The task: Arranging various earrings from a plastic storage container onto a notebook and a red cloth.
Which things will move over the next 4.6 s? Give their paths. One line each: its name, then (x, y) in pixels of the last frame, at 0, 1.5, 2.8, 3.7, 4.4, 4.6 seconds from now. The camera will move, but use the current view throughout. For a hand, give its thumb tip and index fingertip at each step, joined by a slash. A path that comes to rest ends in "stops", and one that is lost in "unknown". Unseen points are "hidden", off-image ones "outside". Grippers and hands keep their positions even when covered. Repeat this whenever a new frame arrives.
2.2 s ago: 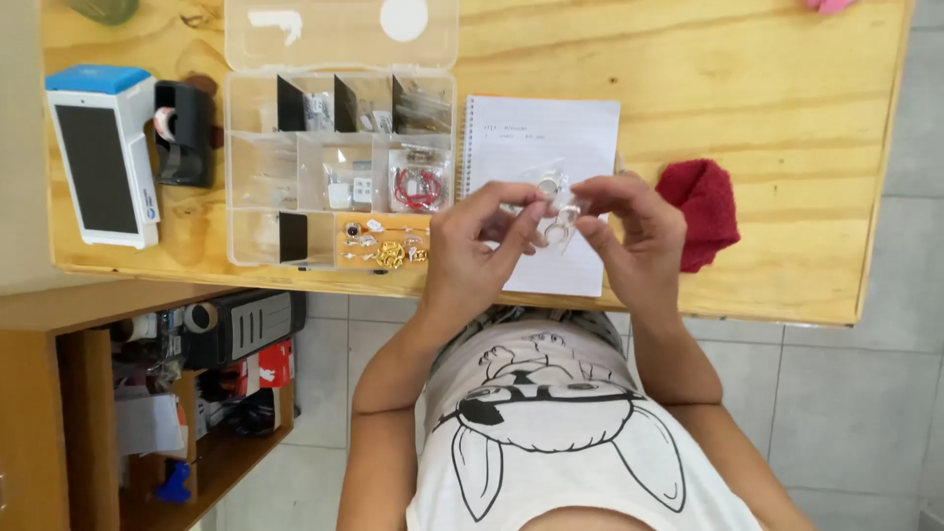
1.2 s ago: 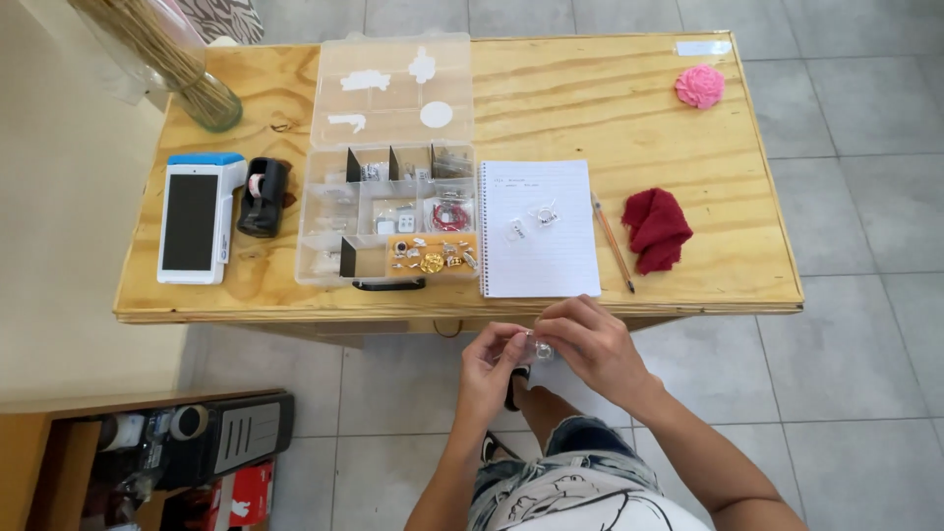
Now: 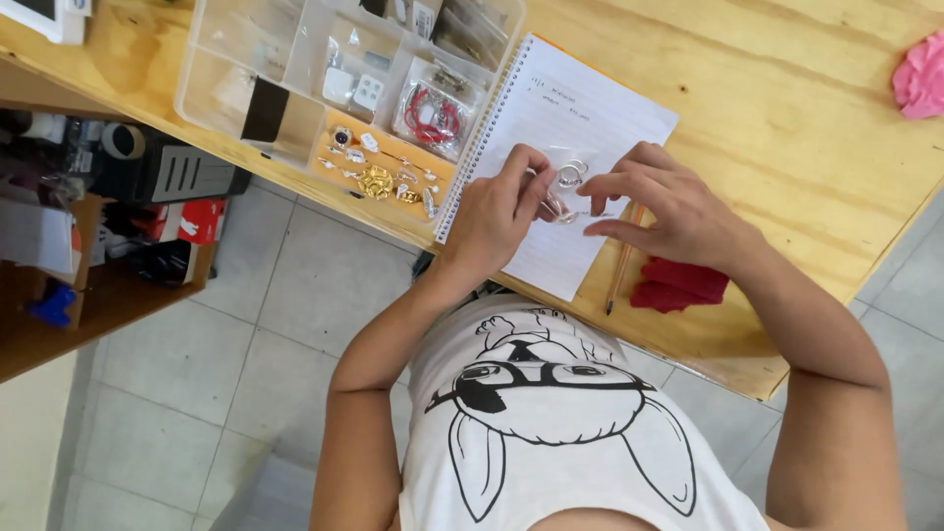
small clear bag for thick hoop earrings: (558, 209) (530, 213) (645, 187) (613, 204) stops
pair of thick silver hoop earrings: (559, 211) hidden (532, 223) (607, 222) (601, 262) (606, 255)
left hand: (551, 172)/(546, 179) (531, 217)/(532, 189) (515, 223)/(506, 207) (585, 216)/(569, 183) (586, 234)/(568, 289) (590, 240)/(559, 279)
right hand: (588, 225)/(587, 197) (533, 202)/(549, 195) (550, 229)/(556, 213) (600, 229)/(607, 198) (614, 262)/(629, 242) (625, 237)/(629, 239)

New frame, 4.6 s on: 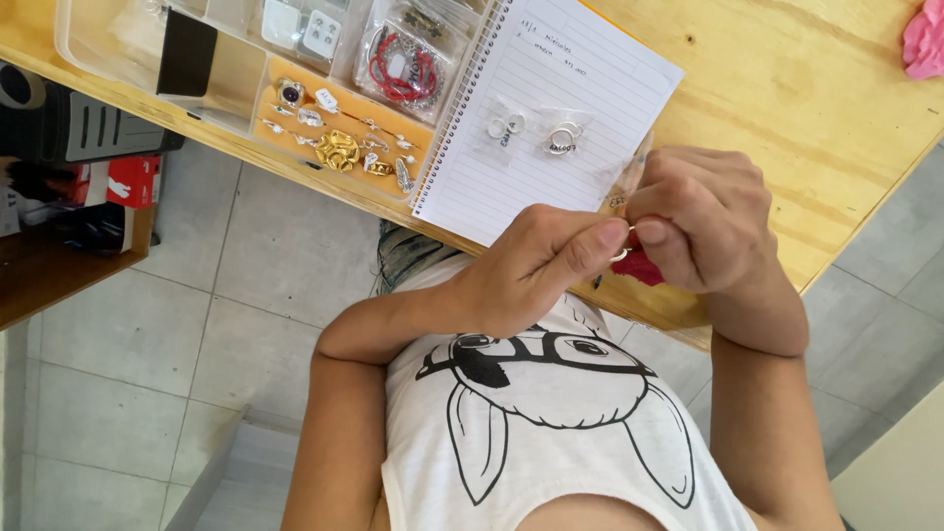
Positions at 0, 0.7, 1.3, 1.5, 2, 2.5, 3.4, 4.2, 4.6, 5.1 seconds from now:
pair of thick silver hoop earrings: (624, 243) (614, 237) (598, 225) (600, 194) (667, 112) (612, 167) (690, 139) (738, 148) (746, 92) (654, 55)
left hand: (613, 231)/(569, 271) (594, 225)/(586, 259) (578, 203)/(585, 246) (581, 175)/(587, 221) (562, 110)/(612, 131) (594, 162)/(568, 210) (681, 135)/(655, 182) (726, 141)/(768, 147) (710, 103)/(710, 115) (607, 31)/outside
right hand: (648, 224)/(643, 221) (628, 243)/(639, 237) (609, 220)/(604, 217) (605, 217)/(606, 193) (671, 106)/(695, 87) (624, 177)/(612, 145) (723, 120)/(715, 115) (756, 156)/(767, 144) (751, 93)/(776, 82) (713, 48)/(771, 46)

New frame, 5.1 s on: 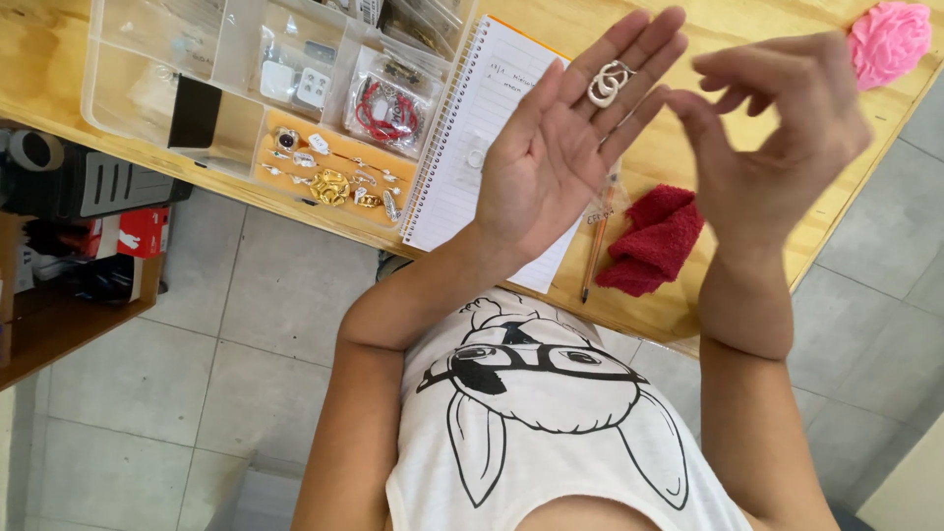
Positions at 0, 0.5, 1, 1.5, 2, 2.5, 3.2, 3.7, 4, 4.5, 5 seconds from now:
pair of thick silver hoop earrings: (609, 83) (570, 68) (584, 78) (598, 87) (611, 96) (612, 94) (637, 100) (612, 104) (611, 134) (630, 120) (662, 133)
red cloth: (652, 240) (653, 245) (674, 110) (671, 150) (757, 220) stops
left hand: (563, 66)/(642, 16) (539, 61)/(598, 1) (567, 69)/(629, 8) (566, 66)/(618, 34) (603, 90)/(647, 20) (608, 92)/(647, 24) (633, 110)/(667, 38) (591, 119)/(599, 16) (602, 132)/(610, 25) (563, 193)/(571, 169) (603, 198)/(611, 174)
right hand: (659, 74)/(708, 69) (657, 262)/(645, 229) (604, 130)/(609, 97) (629, 145)/(640, 120) (659, 204)/(677, 120) (588, 128)/(612, 87) (633, 106)/(655, 86) (602, 122)/(636, 78) (595, 136)/(619, 116) (623, 122)/(637, 112) (648, 130)/(673, 127)

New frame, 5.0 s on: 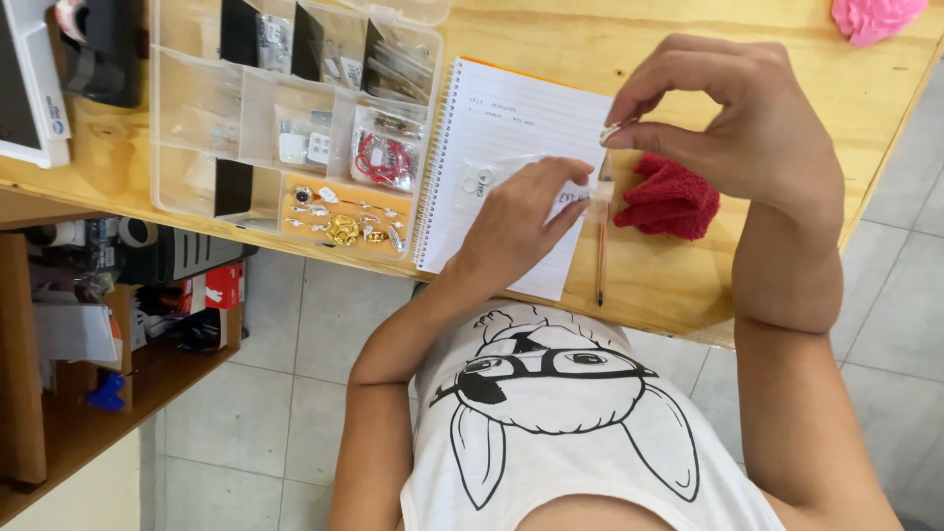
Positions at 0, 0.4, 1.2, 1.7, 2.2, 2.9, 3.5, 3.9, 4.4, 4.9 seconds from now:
small clear bag for thick hoop earrings: (587, 192) (480, 133) (534, 135) (530, 96) (529, 82) (584, 96) (617, 216) (639, 287) (557, 112) (568, 119)
pair of thick silver hoop earrings: (611, 133) (530, 187) (551, 131) hidden hidden (591, 99) (621, 220) (634, 272) (578, 123) (545, 131)
left hand: (585, 199)/(588, 176) (503, 120)/(472, 98) (537, 123)/(536, 112) (509, 83)/(504, 91) (527, 109)/(534, 99) (564, 119)/(586, 124) (583, 252)/(585, 273) (587, 313)/(601, 313) (553, 180)/(469, 102) (540, 132)/(542, 120)
right hand: (598, 132)/(619, 126) (542, 182)/(541, 181) (549, 143)/(560, 130) (544, 127)/(542, 128) (573, 94)/(571, 86) (603, 72)/(602, 77) (759, 82)/outside (607, 160)/(546, 219) (615, 72)/(607, 74) (583, 129)/(583, 113)

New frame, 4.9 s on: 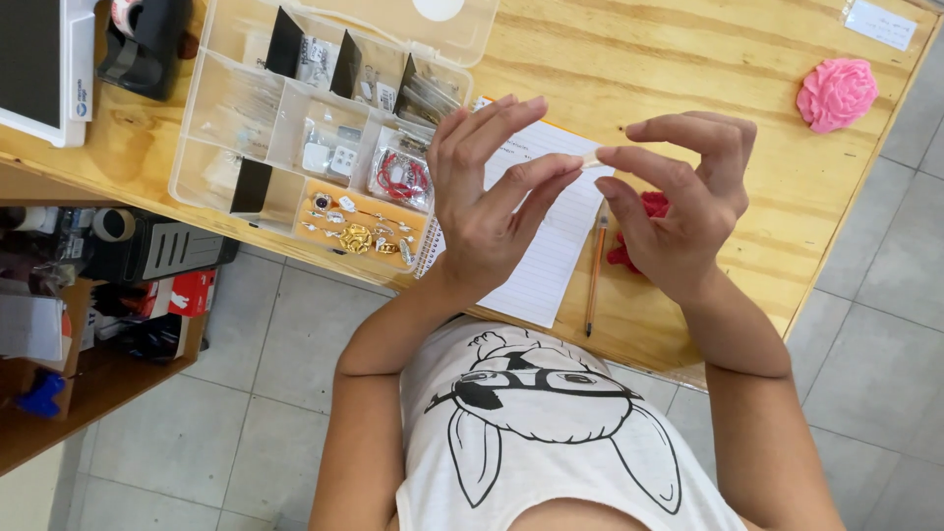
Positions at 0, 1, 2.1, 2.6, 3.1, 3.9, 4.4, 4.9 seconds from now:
small clear bag for thick hoop earrings: (590, 159) (513, 164) stops
pair of thick silver hoop earrings: (561, 169) (508, 175) stops
small clear bag for thin hoop earrings: (493, 206) (493, 206) (569, 189) (564, 190) (557, 180) (530, 191) (540, 189) (565, 170)
thin silver hoop earring: hidden hidden (551, 192) (544, 198) (528, 198) (504, 197) (526, 193) (527, 204)
thin silver hoop earring: hidden hidden (556, 190) (549, 197) (532, 197) (506, 197) (529, 193) (529, 204)
left hand: (570, 166)/(571, 156) (500, 242)/(490, 212) (522, 178)/(529, 172) (508, 184)/(514, 181) (520, 182)/(522, 178) (500, 171)/(514, 175) (510, 169)/(520, 186) (511, 172)/(540, 163)
right hand: (607, 167)/(608, 154) (534, 151)/(571, 143) (582, 182)/(590, 170) (576, 175)/(577, 170) (529, 201)/(548, 177) (538, 204)/(535, 211) (549, 195)/(548, 188) (577, 155)/(580, 157)

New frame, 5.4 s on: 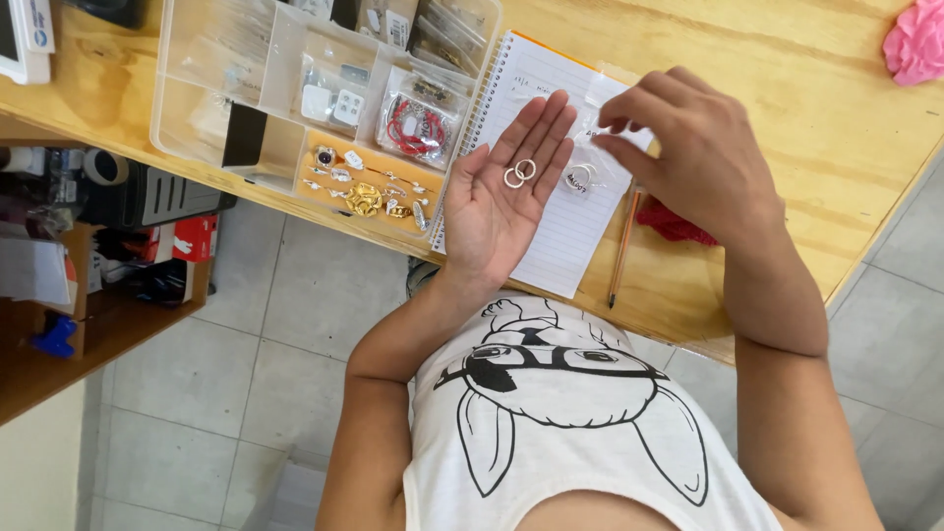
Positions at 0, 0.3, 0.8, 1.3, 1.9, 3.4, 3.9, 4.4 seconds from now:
thin silver hoop earring: (513, 178) (536, 182) (601, 150) (647, 190) (646, 190) hidden (524, 157) (524, 157)
thin silver hoop earring: (525, 170) (548, 170) (609, 149) (654, 189) (654, 191) (651, 186) (640, 219) (639, 225)
left hand: (490, 144)/(542, 102) (513, 141)/(572, 104) (593, 168)/(590, 141) (642, 194)/(628, 188) (643, 190)/(634, 180) (520, 189)/(537, 174) (633, 219)/(602, 216) (624, 193)/(600, 219)
right hand: (596, 133)/(609, 126) (552, 180)/(553, 166) (613, 159)/(628, 148) (688, 177)/(692, 162) (663, 181)/(679, 173) (657, 171)/(678, 177) (641, 214)/(659, 212) (651, 212)/(646, 214)

